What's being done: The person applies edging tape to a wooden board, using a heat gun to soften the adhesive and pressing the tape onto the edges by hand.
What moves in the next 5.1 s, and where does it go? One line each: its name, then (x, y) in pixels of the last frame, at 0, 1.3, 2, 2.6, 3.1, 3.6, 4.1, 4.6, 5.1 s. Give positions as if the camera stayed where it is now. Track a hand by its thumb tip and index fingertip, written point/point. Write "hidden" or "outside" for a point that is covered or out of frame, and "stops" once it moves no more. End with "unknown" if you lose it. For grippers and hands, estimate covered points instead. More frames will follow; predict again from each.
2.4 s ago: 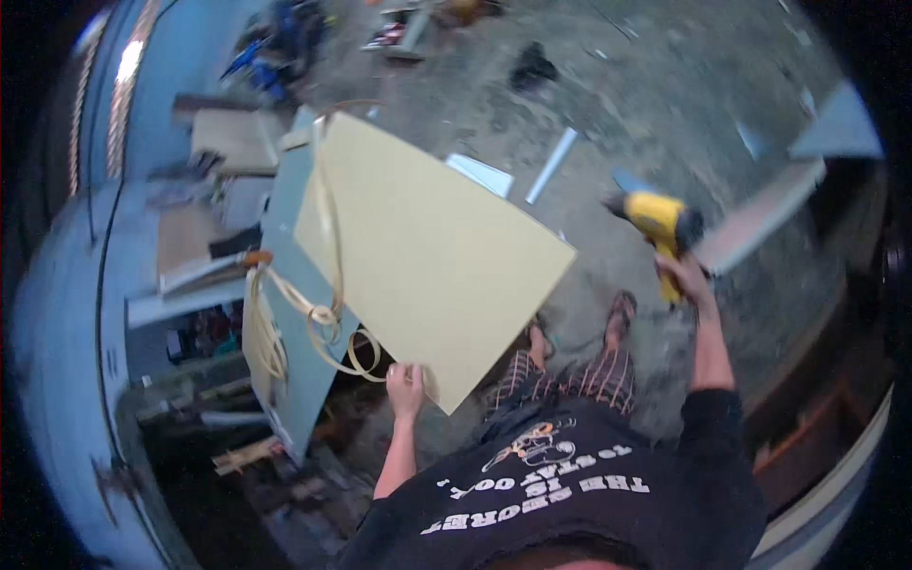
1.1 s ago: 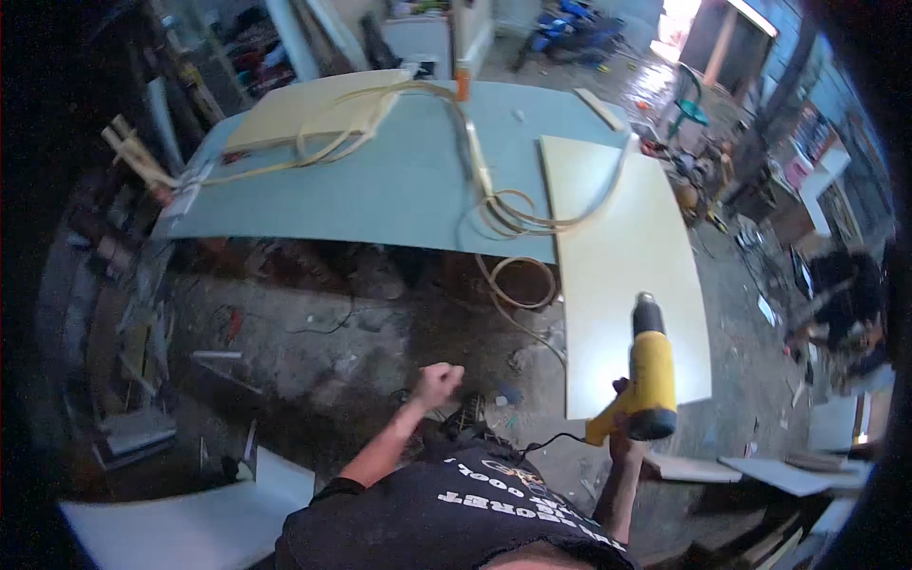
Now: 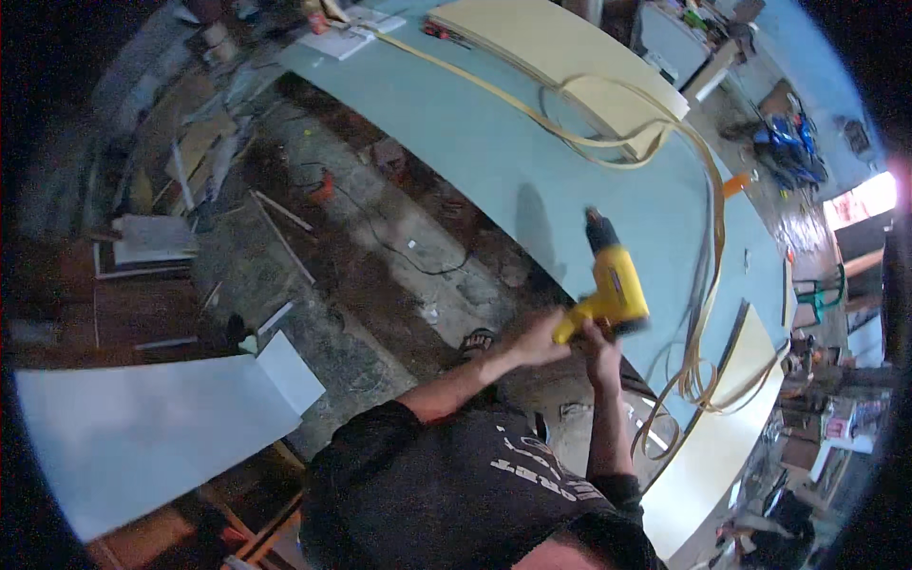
yellow heat gun: (614, 288) (584, 198) stops
long cream edging tape: (694, 373) (694, 373) (694, 373) (694, 373) (694, 373) (694, 373) (694, 373) (694, 373) (692, 331)
left hand: (569, 346)/(566, 322) (602, 465)/(609, 450) (626, 477)/(620, 474) (616, 468)/(609, 466) (490, 537)/(486, 538) (406, 492)/(402, 490) (509, 428)/(507, 417) (692, 413)/(703, 397) (716, 378)/(720, 366)
right hand: (589, 328)/(597, 310) (533, 536)/(536, 536) (563, 554)/(565, 550) (576, 545)/(576, 539) (601, 541)/(600, 539) (570, 513)/(565, 512) (586, 533)/(582, 530) (589, 537)/(585, 531) (593, 556)/(586, 550)

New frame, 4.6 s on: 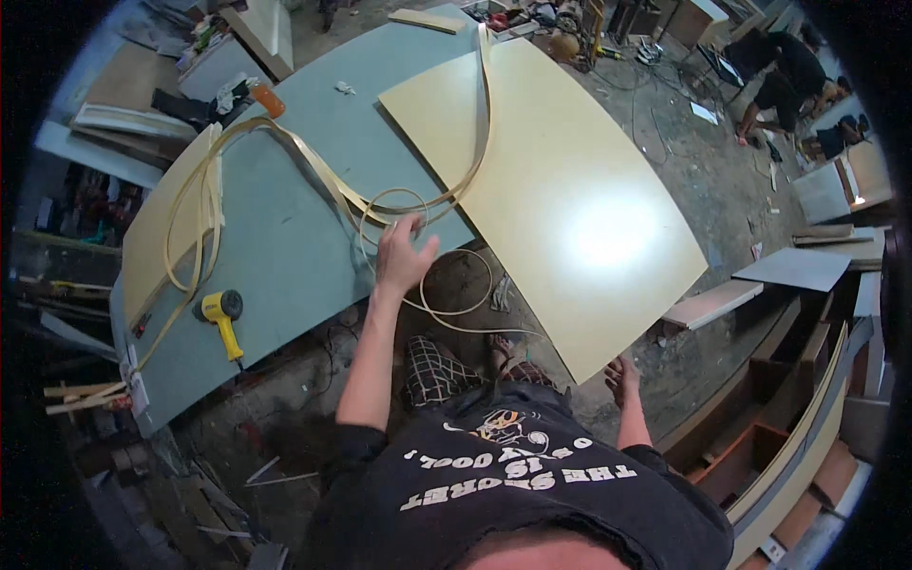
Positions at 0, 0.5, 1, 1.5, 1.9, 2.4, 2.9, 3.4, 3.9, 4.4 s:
large cream wooden board: (546, 197) (546, 197) (541, 183) (530, 167) (546, 179) (540, 180) (541, 182) (533, 177) (538, 180) (529, 190)
long cream edging tape: (385, 214) (354, 212) (302, 150) (229, 85) (267, 133) (276, 145) (314, 119) stops
left hand: (435, 239)/(421, 217) (430, 173)/(423, 161) (278, 44)/(278, 55) (156, 61)/(166, 66) (210, 98)/(209, 98) (249, 126)/(245, 129) (363, 196)/(364, 201) (395, 86)/(377, 85) (381, 106)/(366, 122) (337, 159)/(322, 184)
right hand: (623, 357)/(617, 355) (642, 370)/(636, 369) (629, 354)/(627, 354) (623, 351)/(624, 351) (629, 353)/(630, 355) (628, 350)/(630, 351) (635, 341)/(635, 343) (660, 309)/(658, 310) (691, 305)/(688, 308) (691, 252)/(687, 255)

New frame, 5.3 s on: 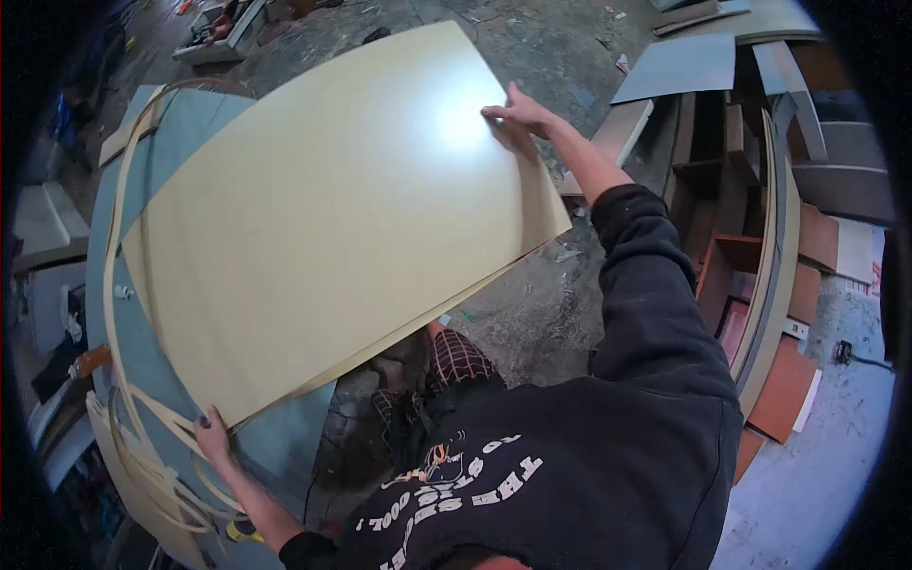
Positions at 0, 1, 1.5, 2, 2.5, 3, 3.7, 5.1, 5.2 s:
large cream wooden board: (342, 221) (313, 230) (336, 227) (318, 255) (316, 267) (299, 285) stops
long cream edging tape: (154, 408) (154, 408) (154, 408) (154, 408) (154, 408) (376, 447) (412, 423) (489, 519) (473, 503)
left hand: (210, 407)/(205, 420) (268, 414)/(272, 432) (321, 429)/(320, 431) (347, 457)/(353, 466) (360, 471)/(358, 473) (387, 482)/(377, 476) (391, 489)/(376, 457) (371, 384)/(369, 339) (374, 388)/(372, 339)
right hand: (483, 111)/(500, 95) (576, 144)/(560, 140) (573, 113)/(557, 112) (515, 96)/(505, 96) (467, 179)/(462, 174) (392, 392)/(388, 371) (424, 415)/(412, 401) (505, 444)/(498, 435) (478, 440)/(472, 432)

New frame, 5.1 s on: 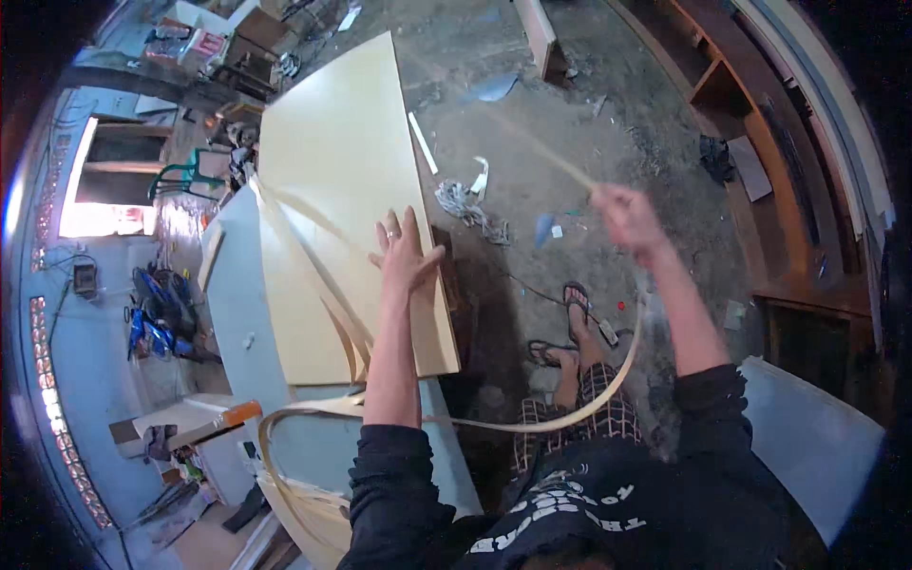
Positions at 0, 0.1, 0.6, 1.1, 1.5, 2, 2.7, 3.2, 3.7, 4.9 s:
long cream edging tape: (637, 292) (616, 300) (496, 364) (472, 386) (466, 387) (462, 387) (460, 390) (457, 390) (461, 386) (431, 225)
right hand: (591, 201)/(585, 207) (568, 224)/(563, 228) (477, 330)/(475, 320) (451, 358)/(449, 356) (447, 363)/(451, 359) (444, 363)/(448, 360) (446, 367)/(450, 359) (444, 369)/(447, 364) (471, 328)/(472, 316) (407, 99)/(403, 112)

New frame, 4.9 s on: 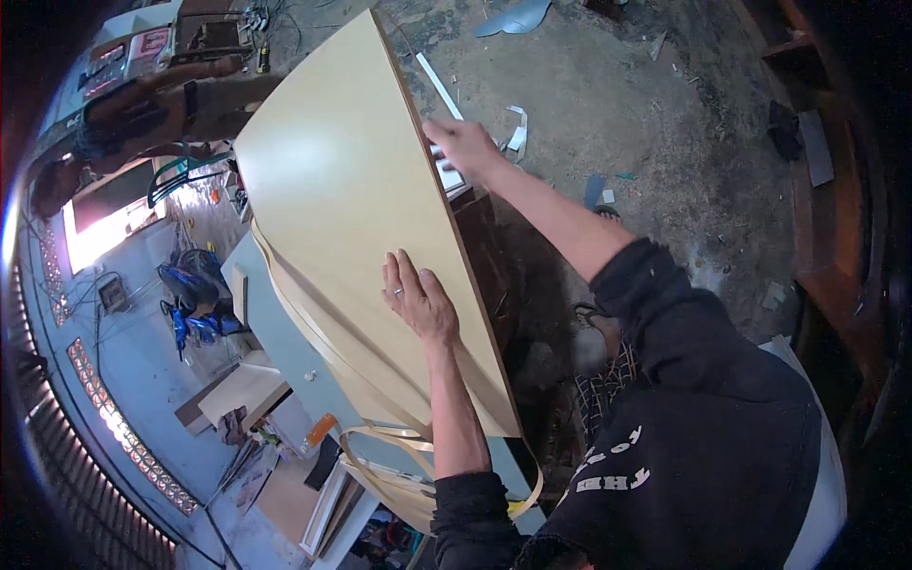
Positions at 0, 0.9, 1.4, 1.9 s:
long cream edging tape: (492, 349) (476, 301) (464, 292) (479, 324)
right hand: (420, 133)/(417, 142) (379, 56)/(396, 49) (388, 82)/(391, 70) (430, 194)/(430, 176)

